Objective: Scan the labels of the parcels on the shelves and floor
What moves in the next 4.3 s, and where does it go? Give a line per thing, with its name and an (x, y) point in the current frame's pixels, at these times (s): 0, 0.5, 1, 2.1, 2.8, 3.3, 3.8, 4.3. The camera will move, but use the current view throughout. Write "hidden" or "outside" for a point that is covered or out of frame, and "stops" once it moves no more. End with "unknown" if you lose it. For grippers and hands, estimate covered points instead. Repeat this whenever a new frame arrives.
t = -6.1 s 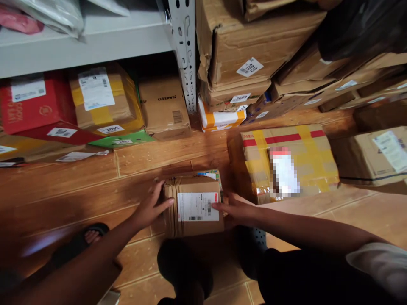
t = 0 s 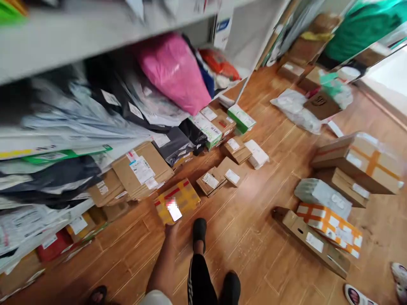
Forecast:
smartphone: hidden (174, 211) (225, 241) hidden hidden hidden hidden hidden

